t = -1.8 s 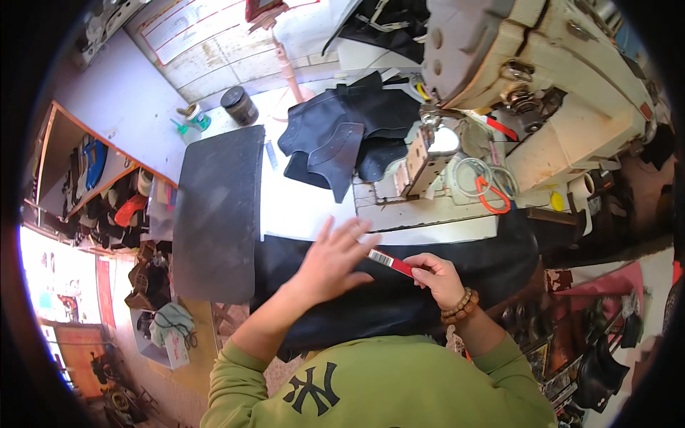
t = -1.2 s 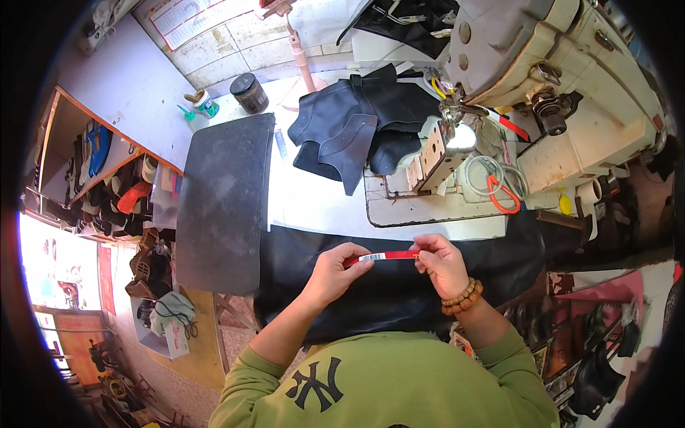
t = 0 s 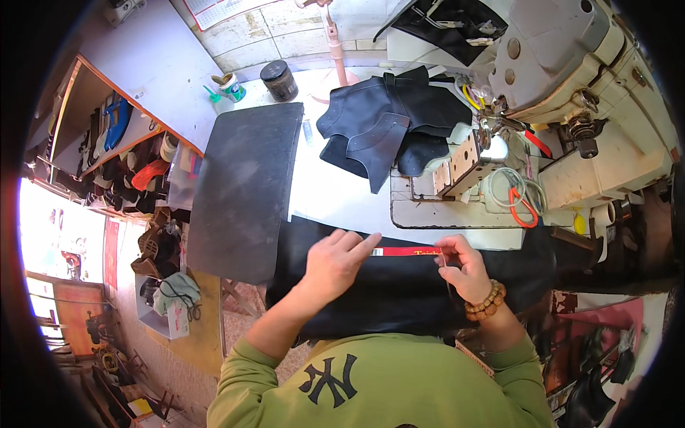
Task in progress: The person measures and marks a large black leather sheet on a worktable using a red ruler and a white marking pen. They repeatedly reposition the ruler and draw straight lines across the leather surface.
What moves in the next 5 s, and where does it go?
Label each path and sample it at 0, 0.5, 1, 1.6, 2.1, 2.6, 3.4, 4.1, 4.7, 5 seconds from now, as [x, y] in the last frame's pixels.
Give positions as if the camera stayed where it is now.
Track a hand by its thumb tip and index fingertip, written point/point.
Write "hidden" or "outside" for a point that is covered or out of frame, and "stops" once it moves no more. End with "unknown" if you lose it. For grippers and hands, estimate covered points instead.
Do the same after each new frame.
red ruler strip with white back: [411, 251] [383, 248] [372, 241] [371, 240] [370, 240] [375, 241] [381, 240] [387, 238] stops
thin marking pen with blue tip: hidden hidden hidden hidden hidden hidden hidden hidden [478, 246] [442, 281]
left hand: [360, 251]/[374, 236] [383, 280]/[381, 241] [349, 239]/[324, 208] [353, 188]/[331, 157] [364, 266]/[353, 231] [354, 267]/[346, 233] [359, 265]/[353, 231] [373, 263]/[364, 230] [375, 265]/[368, 232] [371, 270]/[364, 234]
right hand: [439, 270]/[435, 248] [399, 255]/[397, 252] [395, 251]/[387, 245] [395, 253]/[386, 244] [393, 252]/[384, 244] [419, 257]/[409, 249] [466, 245]/[478, 249] [476, 163]/[474, 157] [496, 228]/[491, 220] [433, 266]/[435, 256]

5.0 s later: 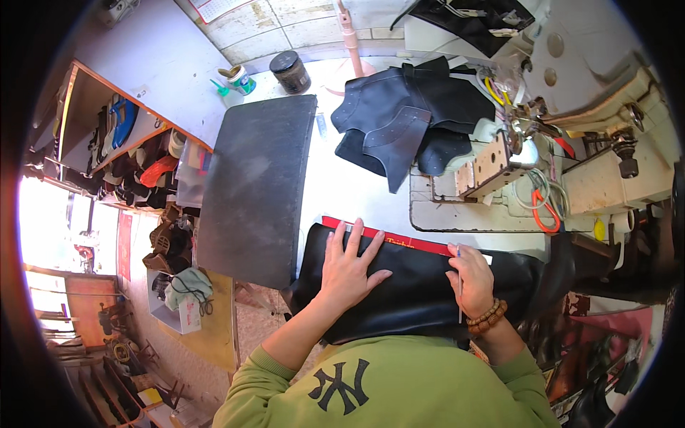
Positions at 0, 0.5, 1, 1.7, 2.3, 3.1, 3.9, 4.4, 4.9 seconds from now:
thin marking pen with blue tip: [460, 287] [471, 285] [473, 284] [392, 287] [409, 290] [412, 288] [464, 286] [469, 286] [471, 288]
left hand: [387, 272]/[381, 235] [366, 265]/[358, 232] [375, 265]/[358, 230] [376, 265]/[373, 235] [378, 269]/[375, 236] [377, 266]/[374, 234] [398, 277]/[401, 240] [393, 269]/[393, 235] [384, 272]/[383, 243]
right hand: [452, 271]/[455, 261] [466, 263]/[469, 256] [471, 261]/[472, 255] [383, 286]/[381, 259] [398, 291]/[397, 264] [401, 289]/[400, 262] [451, 273]/[452, 256] [467, 261]/[466, 254] [466, 268]/[464, 255]

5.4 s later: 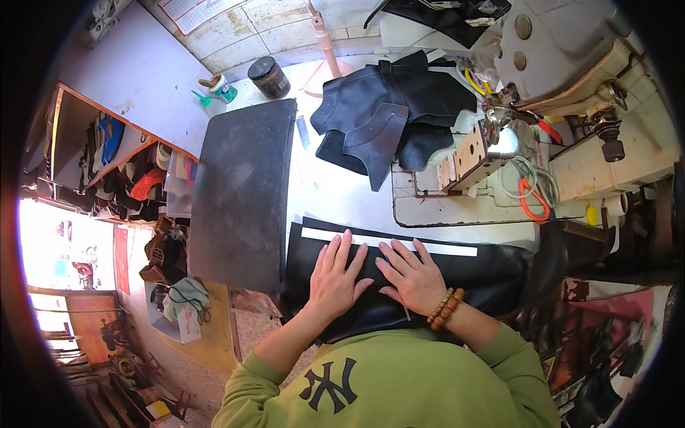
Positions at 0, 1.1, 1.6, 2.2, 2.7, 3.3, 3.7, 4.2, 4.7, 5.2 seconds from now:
red ruler strip with white back: [390, 243] [384, 237] [386, 238] [391, 237] [392, 238] [391, 239] [392, 239] [391, 238] [368, 236] [370, 232]
thin marking pen with blue tip: [398, 291] [403, 271] [422, 273] [470, 276] [478, 277] [477, 277] [477, 277] [478, 278] [400, 241] [340, 202]
left hand: [368, 279]/[363, 243] [364, 260]/[347, 223] [372, 272]/[367, 235] [391, 274]/[389, 239] [392, 278]/[390, 240] [393, 278]/[386, 239] [386, 275]/[377, 235] [386, 275]/[377, 237] [389, 274]/[367, 234] [380, 271]/[364, 238]
right hand: [386, 290]/[380, 263] [399, 251]/[391, 240] [416, 253]/[408, 242] [466, 256]/[462, 245] [474, 258]/[469, 247] [474, 257]/[470, 246] [474, 257]/[470, 246] [475, 258]/[471, 247] [386, 237]/[374, 229] [319, 213]/[320, 214]

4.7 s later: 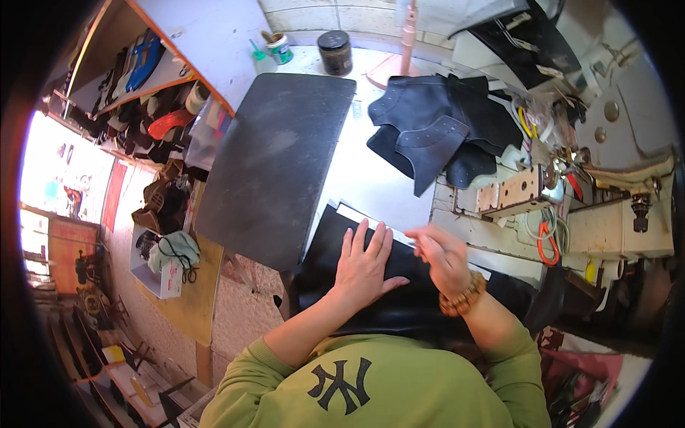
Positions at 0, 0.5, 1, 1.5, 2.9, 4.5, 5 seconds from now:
thin marking pen with blue tip: [432, 250] [378, 197] [365, 198] [363, 195] [400, 214] [368, 214] [366, 216]
left hand: [405, 279]/[394, 236] [396, 274]/[390, 239] [396, 276]/[391, 238] [398, 275]/[390, 239] [396, 273]/[396, 233] [348, 208]/[364, 202] [349, 206]/[363, 202]
right hand: [421, 243]/[410, 233] [354, 202]/[354, 203] [345, 205]/[349, 205] [348, 199]/[352, 201] [388, 215]/[391, 217] [351, 218]/[351, 214] [349, 216]/[349, 211]

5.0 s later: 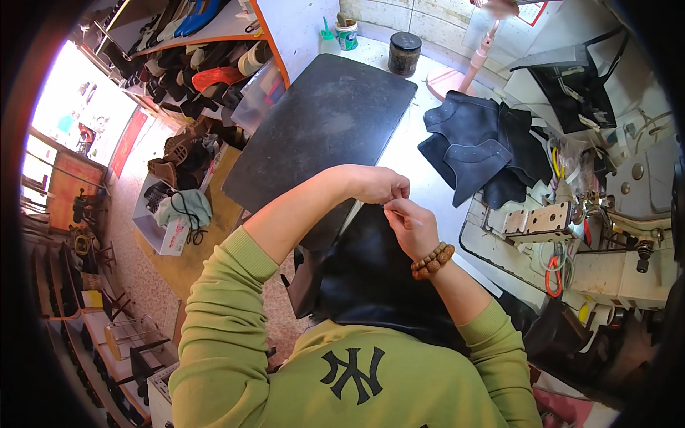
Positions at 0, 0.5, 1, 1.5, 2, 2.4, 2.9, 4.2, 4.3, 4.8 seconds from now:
thin marking pen with blue tip: [402, 214] [407, 217] [432, 238] [457, 261] [463, 265] [476, 278] [485, 285] [501, 302] [503, 303] [513, 312]
left hand: [387, 201]/[400, 201] [387, 200]/[400, 202] [385, 217]/[405, 219] [391, 240]/[418, 235] [408, 263]/[425, 240] [412, 265]/[437, 250] [421, 274]/[439, 253] [449, 293]/[467, 275] [450, 292]/[469, 275] [458, 294]/[483, 286]
right hand: [386, 211]/[387, 206] [392, 213]/[395, 211] [422, 234]/[424, 234] [447, 256]/[448, 256] [452, 259]/[453, 260] [467, 272]/[467, 273] [472, 277]/[472, 278] [489, 293]/[490, 293] [491, 293]/[491, 294] [502, 301]/[502, 303]

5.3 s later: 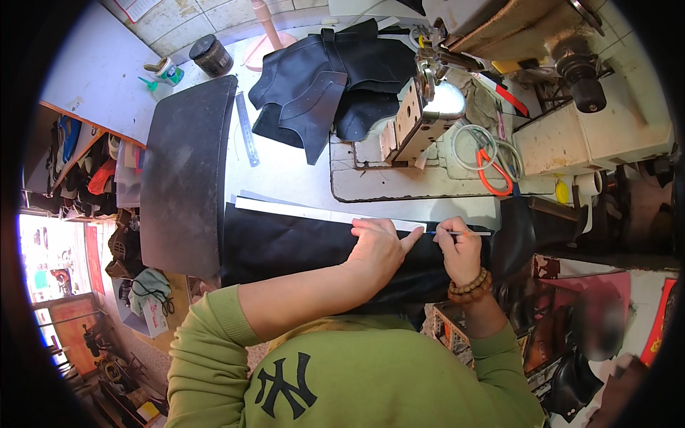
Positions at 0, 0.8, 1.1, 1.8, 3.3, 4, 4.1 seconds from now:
thin marking pen with blue tip: [459, 233] [421, 218] [421, 218] [448, 220] [454, 238] [429, 249] [428, 248]
right hand: [440, 229]/[439, 231] [407, 217]/[410, 215] [407, 218]/[410, 215] [428, 219]/[431, 219] [434, 233]/[437, 232] [421, 239]/[420, 227] [421, 236]/[420, 226]

